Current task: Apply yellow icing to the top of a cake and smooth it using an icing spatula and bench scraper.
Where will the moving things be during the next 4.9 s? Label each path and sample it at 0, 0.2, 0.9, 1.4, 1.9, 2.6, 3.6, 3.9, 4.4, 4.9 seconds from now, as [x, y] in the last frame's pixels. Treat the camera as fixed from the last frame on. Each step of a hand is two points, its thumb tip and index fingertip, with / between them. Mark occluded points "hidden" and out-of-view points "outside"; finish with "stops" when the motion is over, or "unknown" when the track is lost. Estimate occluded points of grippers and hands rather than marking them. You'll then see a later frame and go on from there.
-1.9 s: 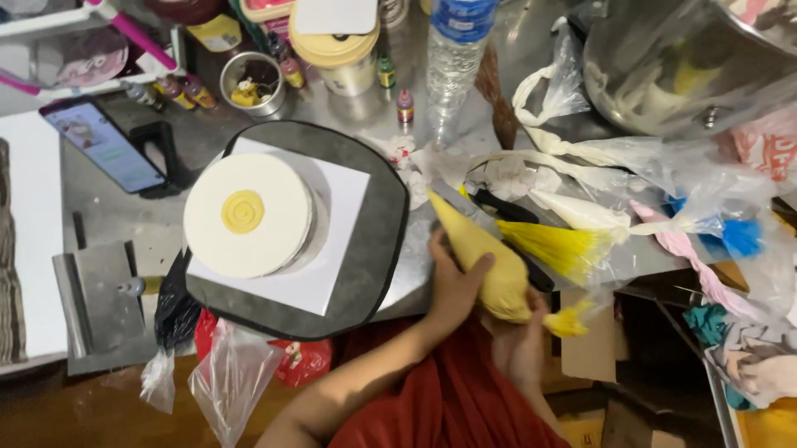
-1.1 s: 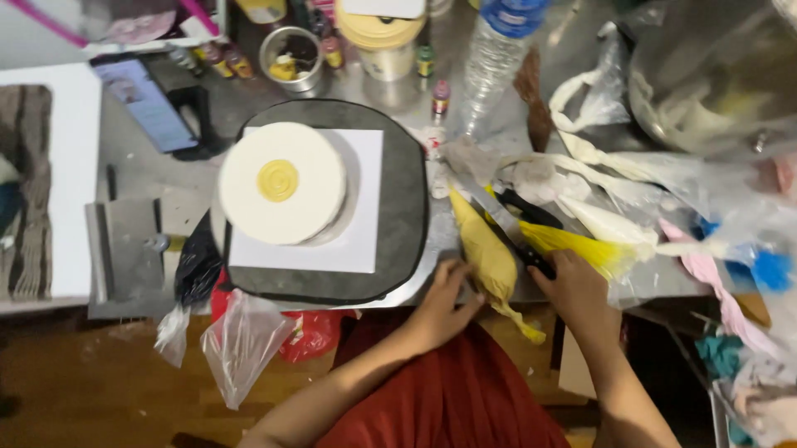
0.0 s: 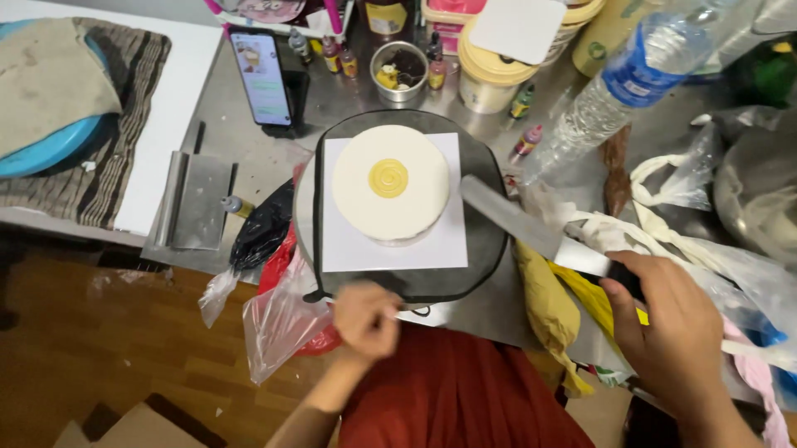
black-handled icing spatula: [570, 254] [479, 241] [417, 174] [421, 165] [433, 177] [427, 183] [428, 178] [420, 201] [592, 239] [704, 365]
turntable with dark mat and white cake: [401, 205] [402, 209] [393, 217] [395, 204] [402, 218] [398, 216] [397, 212] [404, 221] [408, 202] [449, 210]
left hand: [391, 301]/[393, 299] [324, 269]/[311, 243] [415, 332]/[418, 327] [409, 328]/[411, 327] [377, 313]/[380, 311] [339, 281]/[336, 271] [384, 319]/[383, 318] [328, 283]/[323, 269] [385, 314]/[385, 301] [437, 358]/[444, 352]
right hand: [605, 282]/[616, 265] [560, 266]/[561, 245] [534, 243]/[529, 223] [535, 246]/[530, 224] [534, 250]/[531, 230] [533, 253]/[528, 230] [532, 257]/[528, 230] [523, 269]/[520, 247] [620, 287]/[601, 276] [635, 373]/[616, 354]

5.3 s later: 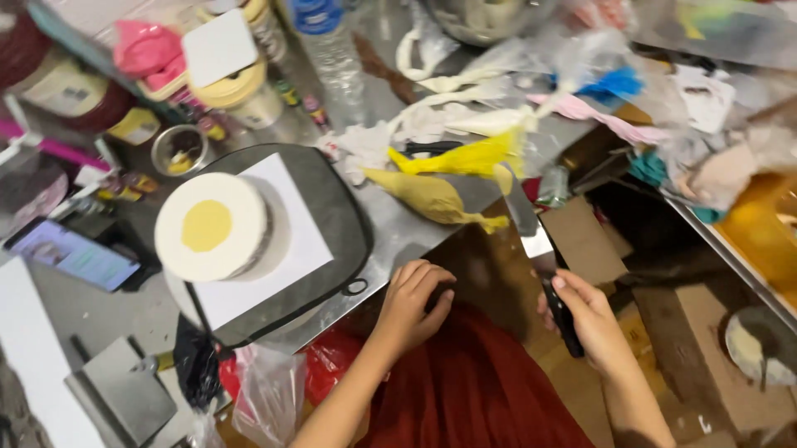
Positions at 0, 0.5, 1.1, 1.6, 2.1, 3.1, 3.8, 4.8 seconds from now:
black-handled icing spatula: [538, 249] [756, 305] outside outside [569, 260] [517, 262] [263, 201] hidden
turntable with dark mat and white cake: [268, 245] [268, 245] [268, 245] [268, 245] [268, 245] [248, 245] [189, 274] [135, 273]
white tissue: hidden hidden hidden outside [554, 206] [400, 233] stops
left hand: [448, 293]/[447, 282] [599, 290]/[606, 280] outside outside [545, 243]/[507, 206] [384, 241]/[379, 237] [198, 364]/[209, 347] [281, 342]/[275, 333]
right hand: [557, 280]/[538, 273] [699, 320]/[682, 326] outside outside [580, 292]/[568, 301] [537, 296]/[533, 308] [294, 195]/[281, 172] unknown

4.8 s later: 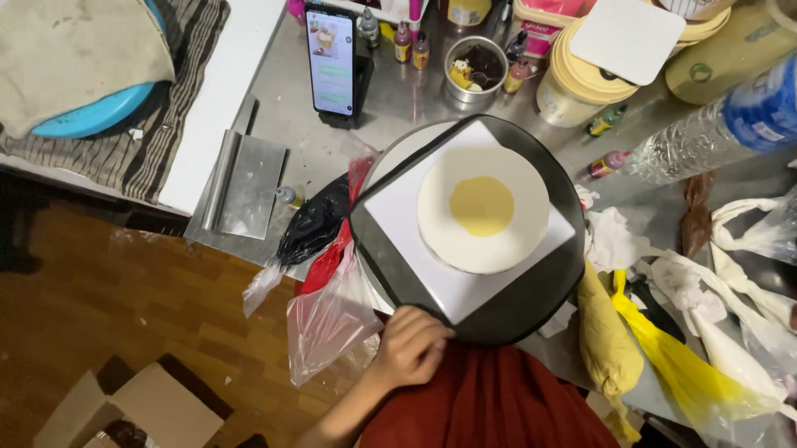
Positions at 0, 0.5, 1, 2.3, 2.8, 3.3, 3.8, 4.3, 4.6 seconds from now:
black-handled icing spatula: hidden hidden [736, 256] hidden [615, 276] [586, 282] [588, 290] stops
turntable with dark mat and white cake: [467, 229] [452, 235] [444, 226] [468, 233] [473, 224] [471, 235] [475, 228] [477, 238] [483, 231]
left hand: [442, 346]/[450, 338] [403, 328]/[407, 325] [467, 368]/[471, 359] [388, 261]/[381, 244] [450, 363]/[457, 359] [394, 333]/[401, 333] [369, 300]/[376, 297] [410, 306]/[407, 293] [435, 350]/[437, 353]

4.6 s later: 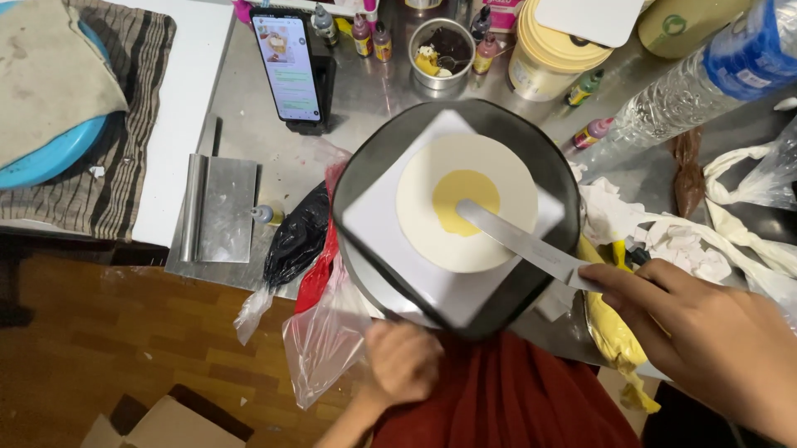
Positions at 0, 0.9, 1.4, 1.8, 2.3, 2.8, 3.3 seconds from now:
left hand: [428, 346]/[430, 349] [431, 341]/[432, 333] [407, 319]/[405, 308] [402, 313]/[394, 303] [436, 362]/[439, 354] [449, 368]/[449, 358] [427, 358]/[428, 357]

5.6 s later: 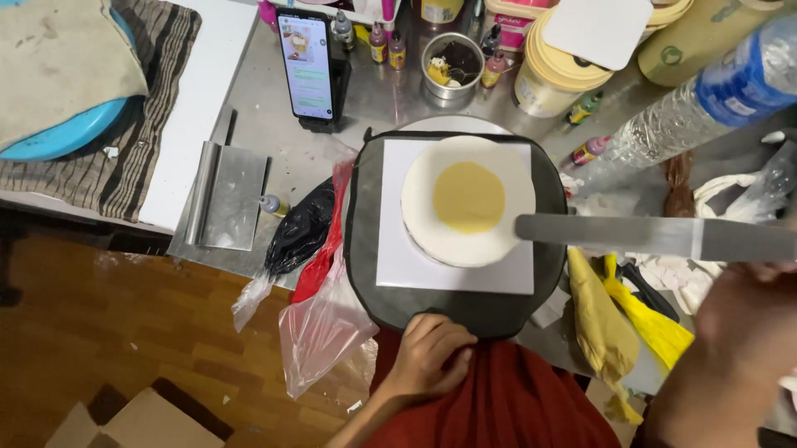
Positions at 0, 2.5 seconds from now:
left hand: [465, 351]/[469, 339] [371, 304]/[372, 296]

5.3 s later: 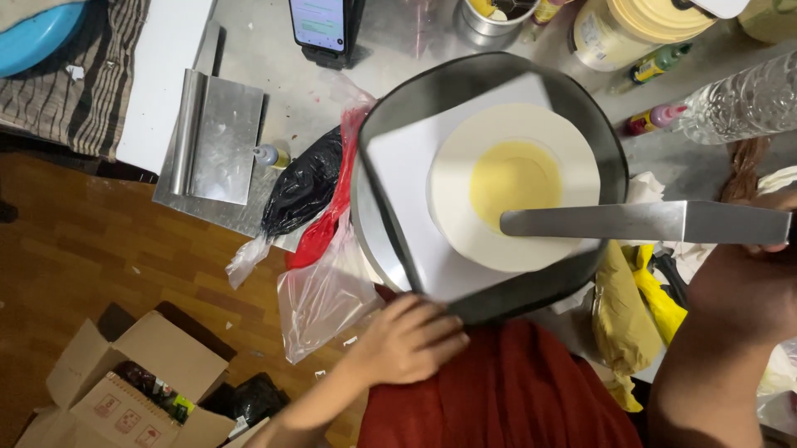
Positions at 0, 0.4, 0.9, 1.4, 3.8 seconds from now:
black-handled icing spatula: [679, 221] [678, 224] [678, 221] [677, 217] outside
turntable with dark mat and white cake: [488, 190] [483, 197] [486, 191] [481, 199] [496, 221]
left hand: [437, 340]/[447, 326] [398, 318]/[409, 304] [362, 267]/[362, 242] [358, 268]/[352, 242] [370, 261]/[386, 246]
right hand: outside/[795, 252] [756, 227]/[725, 244] unknown

